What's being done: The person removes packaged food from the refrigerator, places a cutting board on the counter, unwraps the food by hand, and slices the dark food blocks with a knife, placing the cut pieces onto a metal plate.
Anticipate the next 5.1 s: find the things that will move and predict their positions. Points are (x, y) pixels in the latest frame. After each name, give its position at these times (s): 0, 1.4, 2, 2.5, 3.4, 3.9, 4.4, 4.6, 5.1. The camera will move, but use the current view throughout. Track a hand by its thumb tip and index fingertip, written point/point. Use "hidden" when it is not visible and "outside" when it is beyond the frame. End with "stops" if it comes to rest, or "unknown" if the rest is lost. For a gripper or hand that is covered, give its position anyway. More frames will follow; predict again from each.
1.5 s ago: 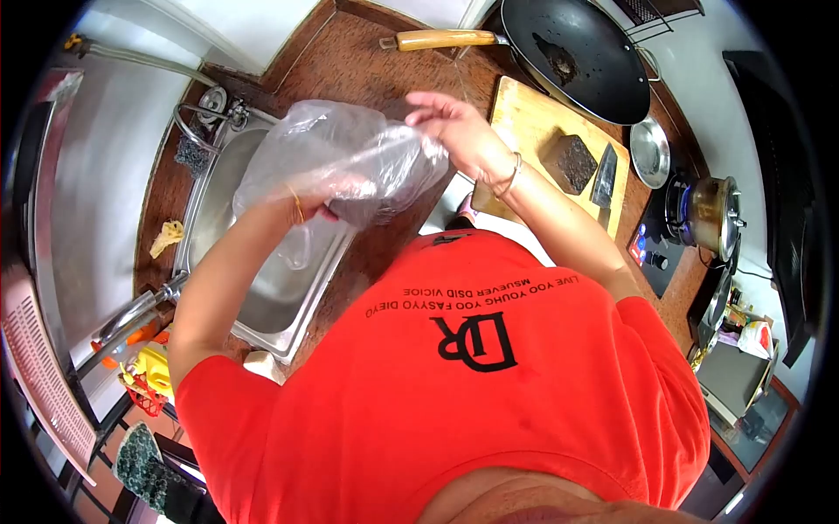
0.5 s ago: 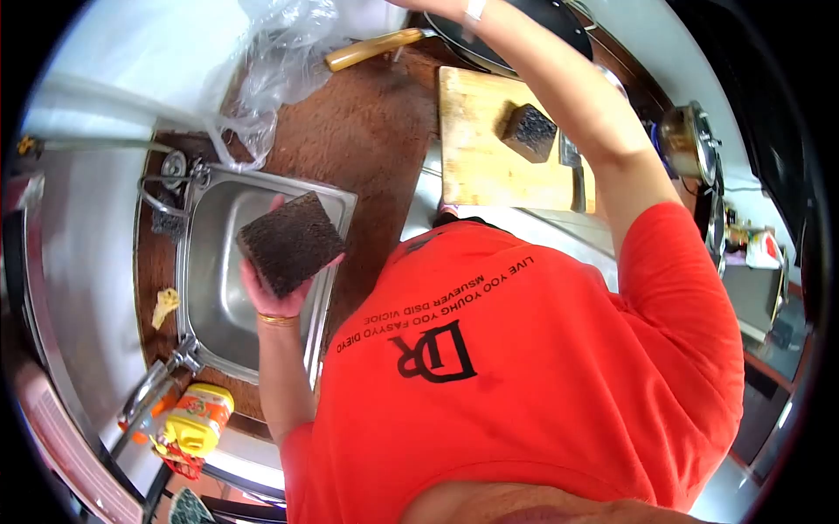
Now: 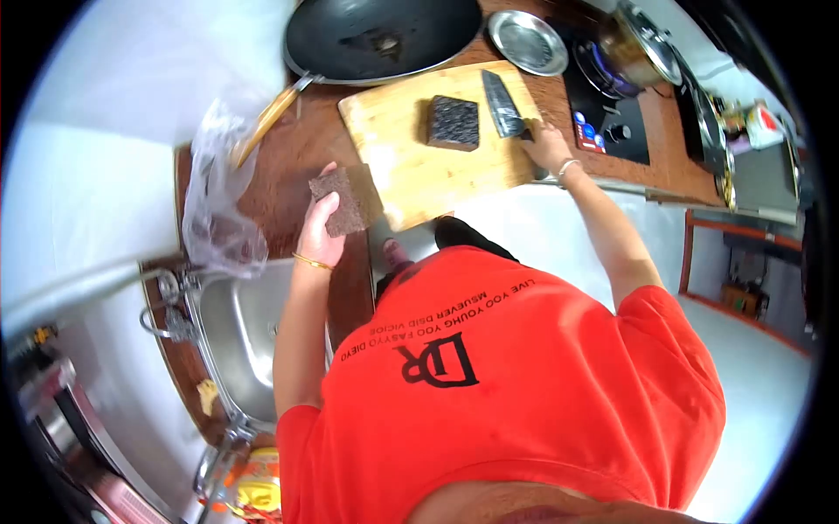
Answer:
large dark food block: (346, 199) (375, 120) stops
rough-topped dark food block: (454, 123) (485, 126) (483, 126) (484, 126) (478, 127) stops
black-handled cleaver: (505, 107) (533, 104) (510, 103) (535, 110) (518, 107) (500, 108) (493, 111) (492, 104) (477, 93)
left hand: (329, 194)/(337, 165) (489, 139)/(469, 95) (470, 126)/(462, 106) (476, 133)/(461, 102) (478, 141)/(461, 101) (468, 131)/(461, 103) stops
right hand: (523, 142)/(533, 122) (554, 141)/(560, 141) (547, 143)/(544, 133) (553, 147)/(557, 146) (547, 142)/(552, 140) (544, 141)/(540, 132) (542, 137)/(539, 129) (537, 130)/(531, 120) (519, 117)/(518, 116)

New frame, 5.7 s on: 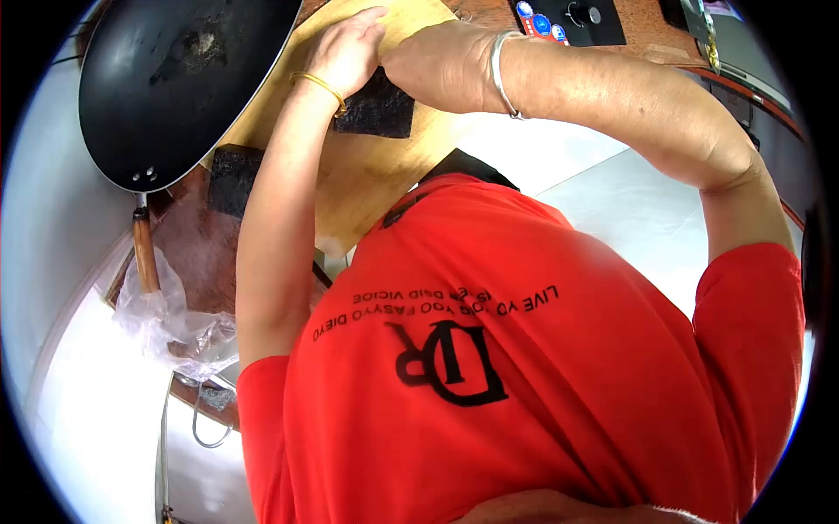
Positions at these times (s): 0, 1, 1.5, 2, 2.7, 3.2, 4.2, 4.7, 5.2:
black-handled cleaver: hidden (427, 80) (404, 79) (413, 80) (413, 68) (415, 67) (406, 27) (395, 28) (396, 30)
brown food slice, halved: hidden hidden hidden hidden (390, 62) (376, 44) (407, 31) stops
left hand: (383, 23)/(383, 13) (402, 31)/(385, 3) (384, 29)/(364, 1) (394, 35)/outside (371, 65)/(368, 55) (352, 44)/(346, 39) (409, 64)/(373, 29) (414, 65)/(372, 43) (406, 64)/(371, 39)
right hand: (433, 83)/(439, 83) (438, 92)/(455, 70) (463, 94)/(457, 78) (463, 94)/(457, 84) (455, 83)/(447, 67) (485, 78)/(470, 67) (456, 54)/(455, 47) (437, 70)/(444, 59) (429, 66)/(430, 57)

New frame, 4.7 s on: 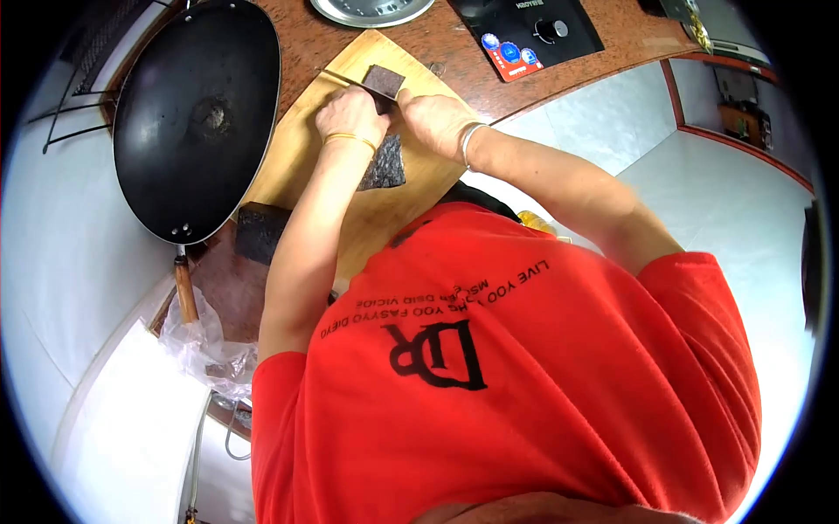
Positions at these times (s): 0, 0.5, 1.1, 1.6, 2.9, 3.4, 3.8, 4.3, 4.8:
black-handled cleaver: (367, 89) (368, 91) (381, 94) (445, 77) (470, 61) (384, 138) (369, 152) (371, 150) (370, 141)
brown food slice, halved: (381, 88) (383, 92) (395, 96) (375, 92) outside hidden hidden hidden hidden
left hand: (392, 118)/(355, 103) (386, 118)/(353, 100) (388, 118)/(368, 104) (378, 106)/(363, 103) (357, 27)/(334, 15) (350, 194)/(309, 176) (306, 118)/(300, 98) (340, 71)/(340, 63) (371, 77)/(362, 63)
right hand: (409, 121)/(415, 108) (403, 118)/(404, 108) (412, 127)/(415, 115) (460, 112)/(457, 112) (489, 92)/(487, 103) (446, 151)/(439, 140) (441, 158)/(428, 149) (431, 166)/(421, 150) (441, 168)/(410, 148)

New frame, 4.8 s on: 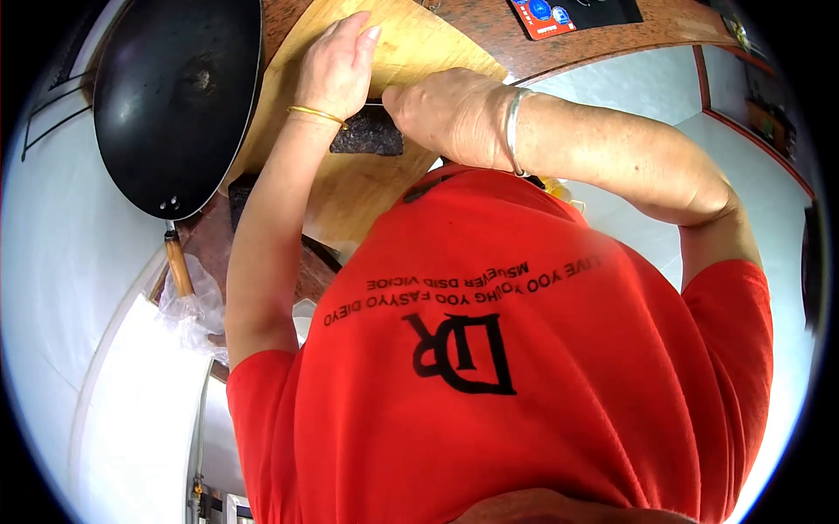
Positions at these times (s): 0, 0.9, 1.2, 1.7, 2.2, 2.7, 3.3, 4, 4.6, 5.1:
rough-topped dark food block: (368, 131) (368, 131) (368, 131) (368, 131) (368, 131) (368, 131) (368, 131) (366, 125) (368, 121) (343, 144)
black-handled cleaver: (372, 102) (394, 107) (391, 104) (377, 101) (390, 108) (410, 108) (408, 107) (380, 112) (384, 111) (374, 91)
left hand: (375, 29)/(364, 12) (383, 37)/(382, 20) (381, 38)/(385, 22) (370, 38)/(376, 24) (371, 40)/(375, 28) (392, 48)/(375, 22) (393, 50)/(373, 8) (402, 136)/(323, 100) (387, 137)/(327, 98) (366, 155)/(296, 102)
right hand: (455, 136)/(419, 111) (472, 138)/(461, 109) (466, 141)/(441, 104) (453, 125)/(431, 97) (474, 133)/(440, 105) (467, 132)/(438, 105) (461, 133)/(432, 104) (452, 143)/(424, 111) (445, 136)/(424, 106) (437, 95)/(426, 76)

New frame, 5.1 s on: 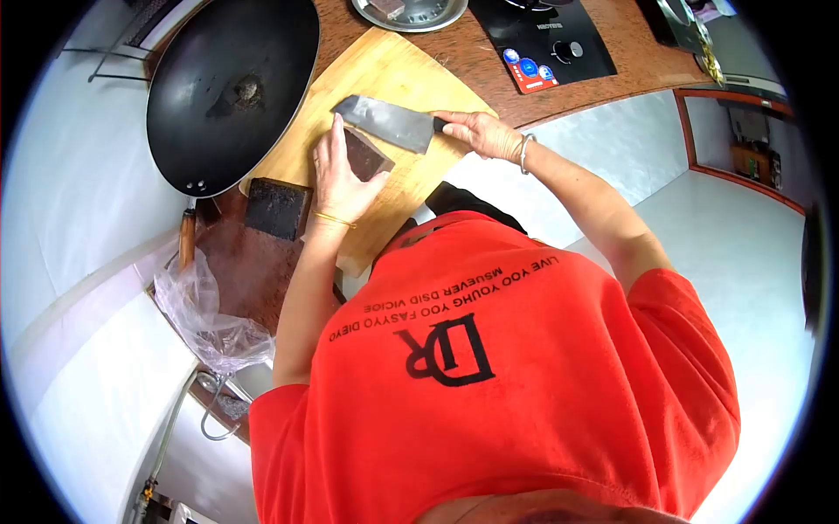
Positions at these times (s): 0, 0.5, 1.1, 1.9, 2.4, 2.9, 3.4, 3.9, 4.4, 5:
rough-topped dark food block: (364, 156) (369, 179) stops
black-handled cleaver: (393, 123) (448, 71) (434, 85) (383, 90) (381, 86) (387, 88) (398, 78) (436, 114) (489, 19) (507, 68)
brown food slice, halved: (387, 119) (387, 119) (398, 96) (398, 96) (398, 91) (400, 94) (388, 106) (407, 86) outside (419, 2)
left hand: (381, 173)/(333, 114) (375, 140)/(367, 95) (398, 119)/(372, 89) (398, 125)/(374, 95) (393, 127)/(376, 101) (390, 121)/(374, 97) (383, 121)/(366, 100) (406, 107)/(376, 77) (432, 7)/outside (398, 67)/(382, 48)
right hand: (443, 129)/(435, 117) (487, 117)/(481, 117) (468, 127)/(472, 113) (418, 115)/(422, 111) (418, 117)/(422, 109) (421, 119)/(425, 112) (424, 104)/(429, 97) (449, 134)/(451, 143) (497, 44)/(497, 53) (519, 100)/(520, 110)

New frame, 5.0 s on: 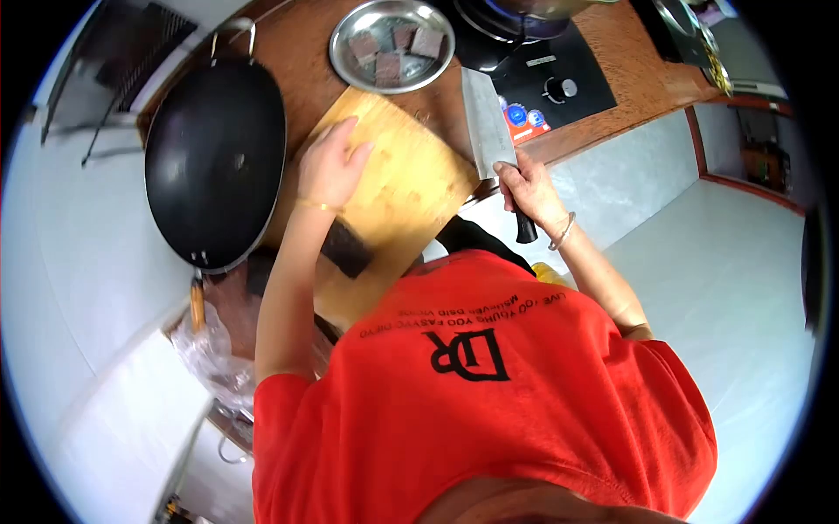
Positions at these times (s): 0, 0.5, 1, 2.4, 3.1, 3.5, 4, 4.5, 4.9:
rough-topped dark food block: (345, 248) (339, 253) (346, 247) (376, 213) (376, 213) (376, 213) (376, 213) (375, 197) (383, 219)
black-handled cleaver: (488, 127) (473, 117) (434, 53) (484, 155) (489, 185) (441, 187) (467, 203) (483, 170) (439, 182)
round metal plate: (392, 46) (392, 46) (392, 46) (316, 39) (332, 266) (291, 351) (279, 350) stops
brown food slice, halved: (383, 42) (383, 42) (383, 42) (383, 42) (293, 240) (280, 349) (269, 346) stops
brown food slice, halved: (406, 55) (406, 55) (406, 55) (406, 55) (336, 270) (295, 356) (283, 353) stops
left hand: (370, 143)/(355, 119) (344, 279)/(315, 255) (365, 282)/(326, 244) (330, 67)/(327, 69) (310, 333)/(303, 322) (303, 385)/(300, 386) (336, 363)/(308, 359) (416, 197)/(338, 189) (398, 237)/(351, 204)
right hand: (500, 165)/(502, 173) (481, 146)/(489, 143) (436, 88)/(450, 79) (511, 187)/(508, 188) (489, 187)/(487, 188) (471, 218)/(464, 208) (488, 236)/(492, 232) (497, 210)/(498, 207) (484, 211)/(484, 197)

